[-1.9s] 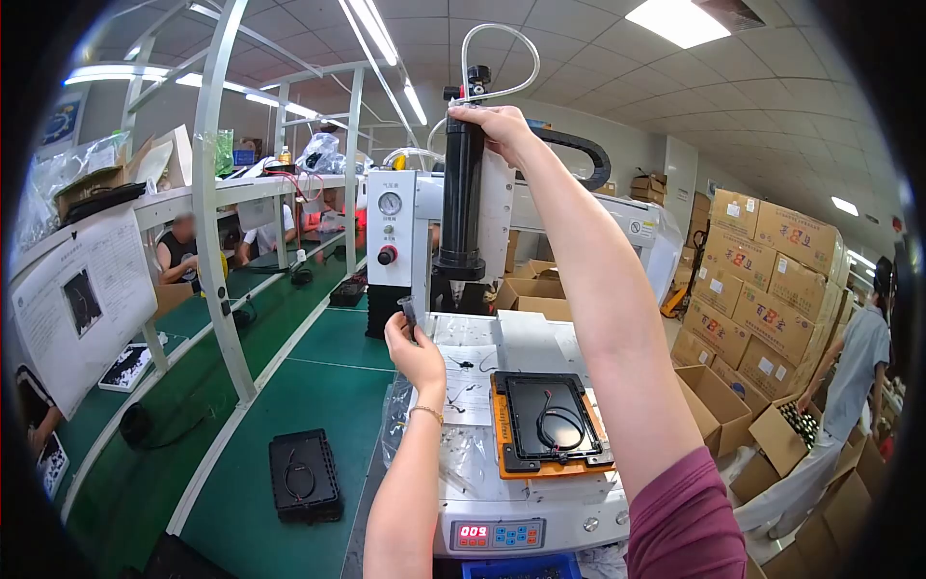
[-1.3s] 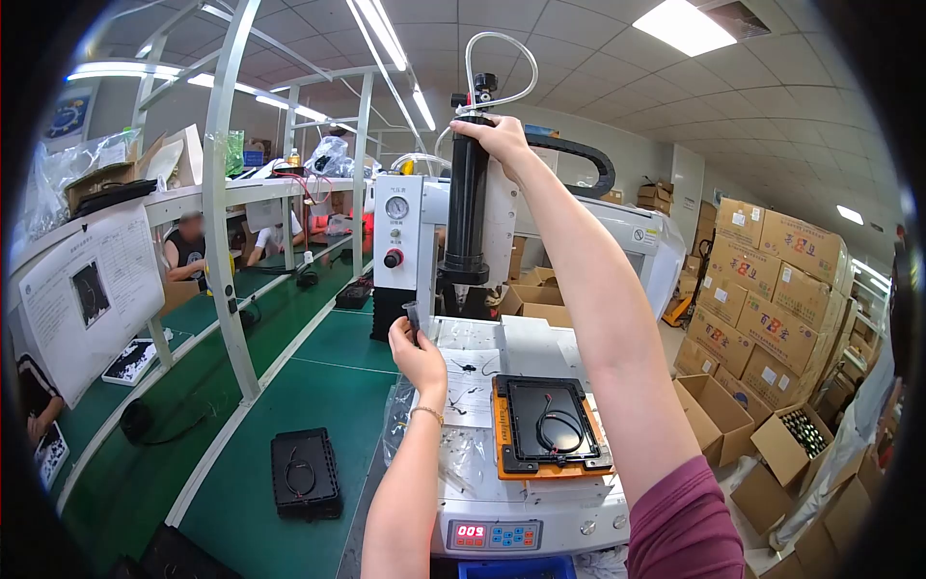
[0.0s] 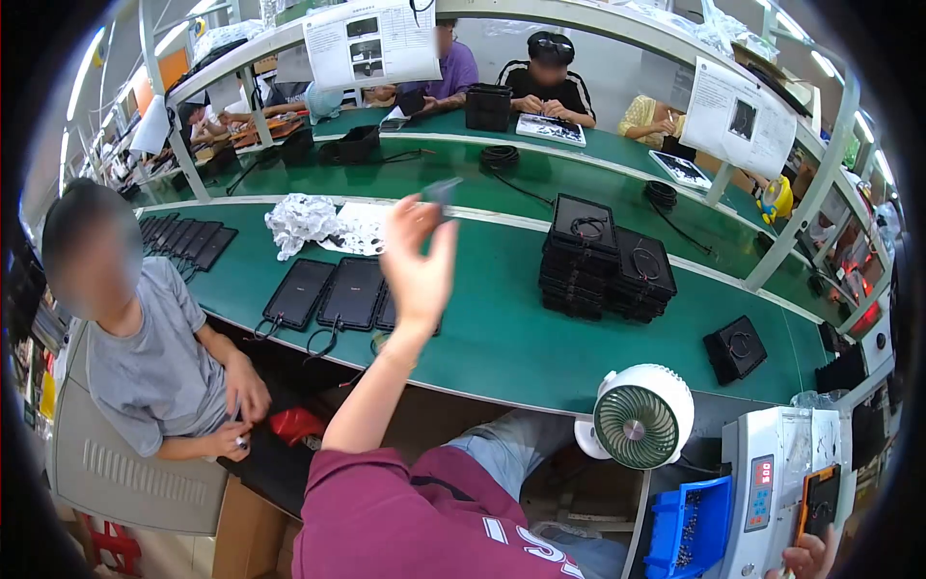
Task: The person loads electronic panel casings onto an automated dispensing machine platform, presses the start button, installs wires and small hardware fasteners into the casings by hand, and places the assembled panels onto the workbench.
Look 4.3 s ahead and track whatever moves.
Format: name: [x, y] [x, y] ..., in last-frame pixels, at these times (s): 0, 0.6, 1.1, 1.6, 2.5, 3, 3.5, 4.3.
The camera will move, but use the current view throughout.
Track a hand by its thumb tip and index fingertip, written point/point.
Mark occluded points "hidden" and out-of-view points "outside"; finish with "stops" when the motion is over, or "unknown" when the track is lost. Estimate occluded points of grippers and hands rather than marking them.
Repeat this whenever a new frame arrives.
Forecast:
small grey plastic piece: [440, 195] [303, 274] [284, 266] hidden hidden hidden hidden hidden
black panel casing with cable: [822, 504] [822, 504] [822, 504] [822, 504] [834, 498] [732, 305] [668, 238] [657, 220]
black panel casing with cable: [738, 347] [738, 347] [738, 347] [738, 347] [738, 347] [738, 347] [738, 347] [752, 328]
left hand: [452, 228]/[420, 198] [316, 284]/[296, 302] [279, 278]/[265, 297] [450, 241]/[428, 237] [609, 291]/[607, 281] [712, 258]/[753, 305] [642, 185]/[697, 205] [625, 170]/[680, 186]
right hand: [774, 570]/[834, 521] [733, 560]/[768, 516] [723, 570]/[758, 536] unknown

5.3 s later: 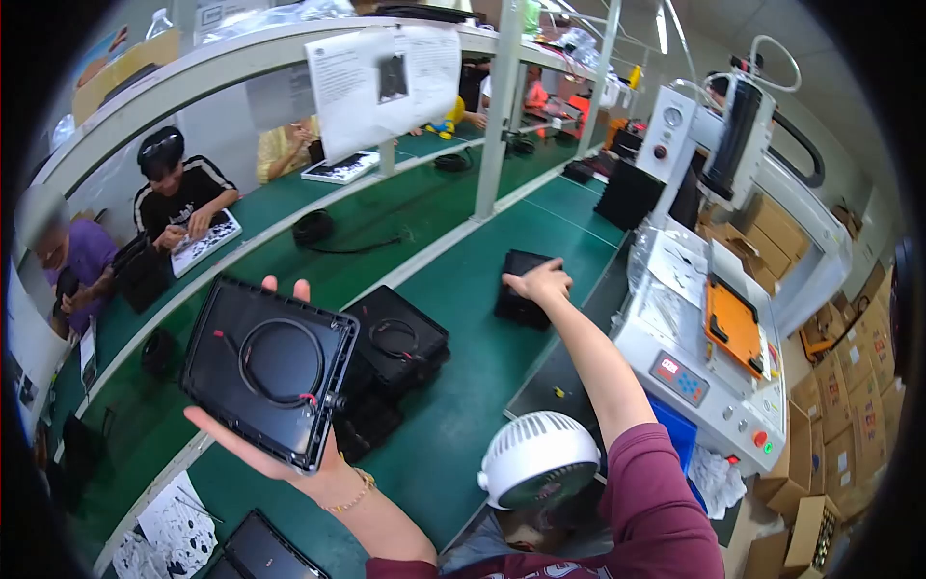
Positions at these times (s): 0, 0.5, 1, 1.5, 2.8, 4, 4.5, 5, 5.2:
black panel casing with cable: [271, 371] [268, 369] [279, 363] [289, 355] [498, 344] [662, 467] [653, 510] [619, 436] [638, 450]
black panel casing with cable: [395, 334] [395, 334] [389, 329] [390, 310] [741, 320] stops
left hand: [185, 408]/[229, 296] [187, 413]/[225, 305] [198, 400]/[240, 300] [204, 390]/[249, 294] [440, 307]/[507, 281] [632, 413]/[688, 423] [635, 450]/[684, 485] [573, 427]/[636, 387] [615, 462]/[648, 406]
right hand: [506, 282]/[564, 260] [361, 343]/[407, 322] [368, 372]/[398, 295] [405, 371]/[415, 266] [717, 317]/[755, 309] [768, 462]/[776, 445] [675, 491]/[676, 482] [675, 570]/[676, 552] [667, 553]/[672, 526]

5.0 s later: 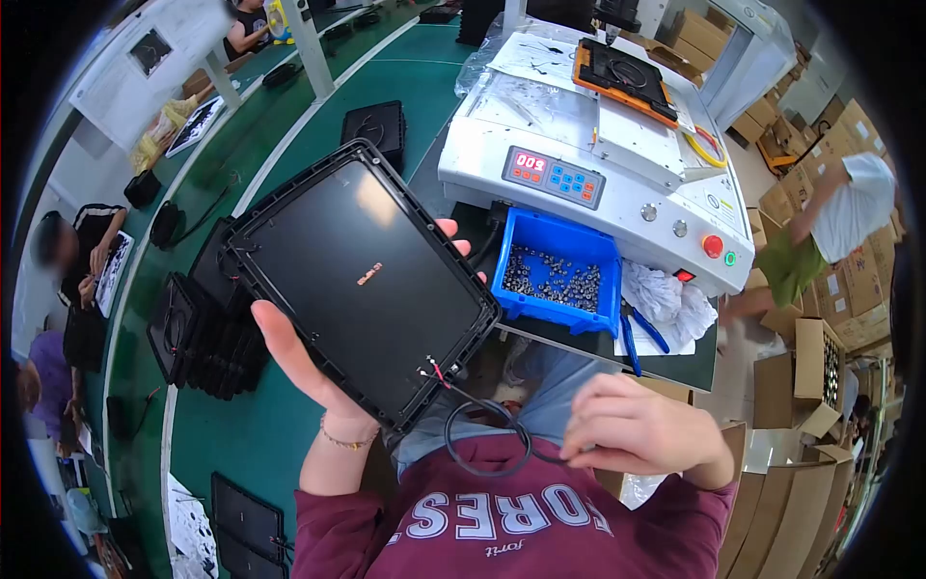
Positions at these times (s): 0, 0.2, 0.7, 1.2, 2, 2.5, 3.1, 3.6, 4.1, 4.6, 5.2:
black panel casing with cable: [362, 282] [399, 296] [431, 302] [439, 309] [288, 462] [272, 462] [258, 466] [245, 490] [237, 529] stops
left hand: [240, 298]/[388, 203] [291, 333]/[427, 222] [337, 336]/[457, 227] [364, 350]/[466, 242] [249, 560]/[247, 413] [225, 495]/[236, 468] [309, 458]/[296, 440] [286, 491]/[272, 476] [245, 522]/[262, 520] [162, 489]/[185, 436] [344, 148]/[332, 153]
right hand: [582, 471]/[572, 445] [546, 449]/[539, 408] [536, 410]/[528, 404] [521, 400]/[519, 400] [391, 468]/[375, 449] [382, 449]/[373, 444] [411, 456]/[405, 446] [404, 457]/[398, 448] [395, 460]/[394, 453] [435, 430]/[427, 426] [639, 375]/[628, 370]

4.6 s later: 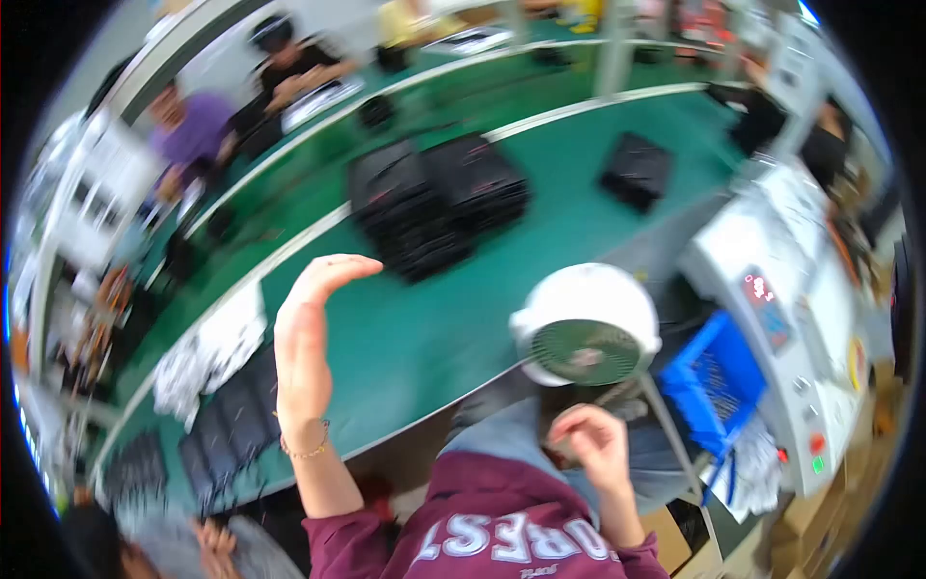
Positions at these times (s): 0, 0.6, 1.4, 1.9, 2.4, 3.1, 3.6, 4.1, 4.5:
black panel casing with cable: [638, 166] [638, 166] [610, 158] [637, 190] [650, 227] [639, 222] [611, 191] [494, 158] [469, 174]
small metal fastener: hidden hidden hidden hidden [741, 351] [641, 310] [627, 273] hidden hidden
left hand: [311, 301]/[369, 276] [610, 159]/[596, 155] [558, 165]/[573, 154] [604, 194]/[614, 174] [635, 243]/[626, 200] [633, 256]/[615, 207] [602, 209]/[580, 171] [317, 114]/[309, 108] [559, 87]/[553, 79]
right hand: [566, 437]/[559, 429] [728, 498]/[722, 490] [697, 371]/[700, 369] [695, 364]/[700, 361] [737, 360]/[746, 347] [665, 337]/[656, 310] [692, 240]/[713, 181] [530, 149]/[530, 136] [540, 178]/[535, 171]

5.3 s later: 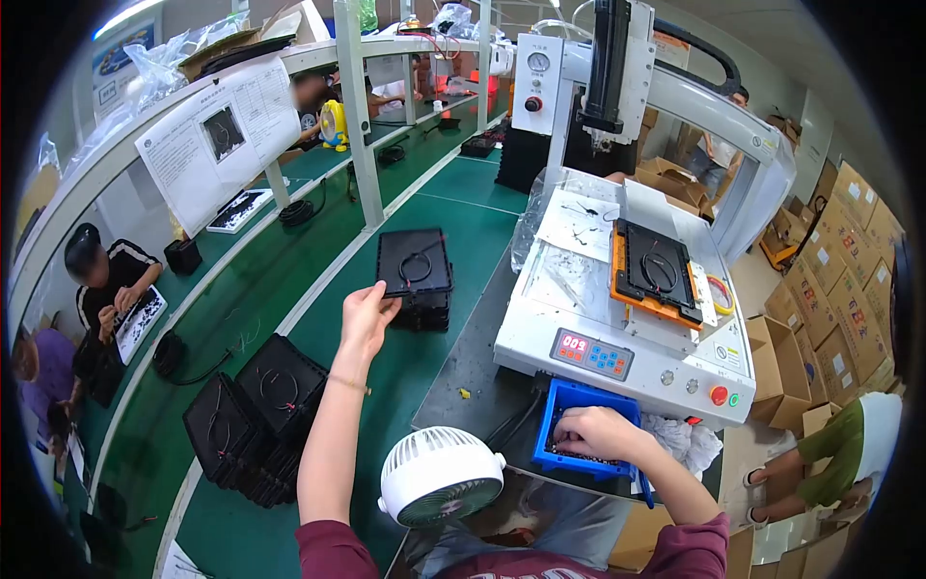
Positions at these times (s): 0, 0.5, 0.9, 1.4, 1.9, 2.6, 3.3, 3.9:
black panel casing with cable: [658, 268] [658, 268] [658, 268] [658, 268] [658, 268] [658, 268] [658, 268] [681, 258]
black panel casing with cable: [414, 262] [385, 321] [434, 405] [441, 418] [442, 421] [437, 415] [750, 279] [769, 300]
small metal fastener: hidden hidden [570, 458] [505, 489] [491, 487] [498, 491] hidden hidden
left hand: [383, 286]/[388, 284] [369, 344]/[365, 318] [416, 440]/[388, 383] [451, 457]/[407, 400] [453, 448]/[423, 404] [446, 447]/[407, 396] [659, 255]/[617, 260] [702, 268]/[639, 212]
right hand: [565, 448]/[563, 441] [569, 440]/[571, 435] [573, 464]/[572, 452] [523, 496]/[511, 492] [519, 498]/[504, 482] [498, 503]/[523, 379] [737, 312]/[773, 249] [753, 313]/[786, 282]

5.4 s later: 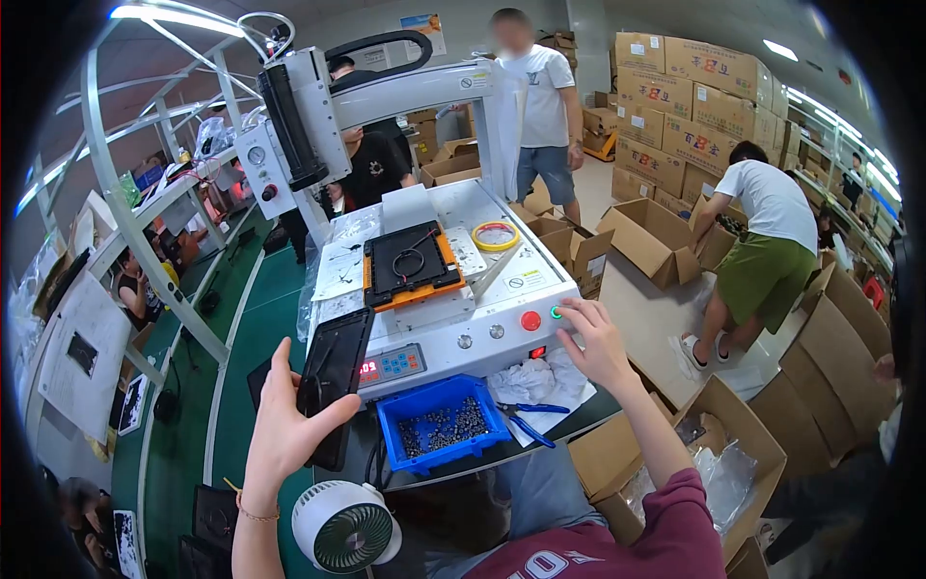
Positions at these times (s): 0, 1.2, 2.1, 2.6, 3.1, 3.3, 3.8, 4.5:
black panel casing with cable: [333, 379] [317, 408] [420, 438] [456, 498] [446, 487] [368, 494] [375, 497] [376, 507]
left hand: [353, 404]/[286, 347] [332, 431]/[268, 383] [438, 479]/[338, 400] [380, 493]/[472, 453] [399, 495]/[458, 459] [317, 517]/[363, 449] [352, 518]/[372, 452] [371, 536]/[367, 465]
right hand: [566, 330]/[564, 317] [389, 227]/[384, 221] [471, 373]/[443, 377] [487, 395]/[461, 388] [483, 449]/[468, 439] [539, 487]/[520, 476] [476, 529]/[466, 523] [450, 526]/[448, 522]

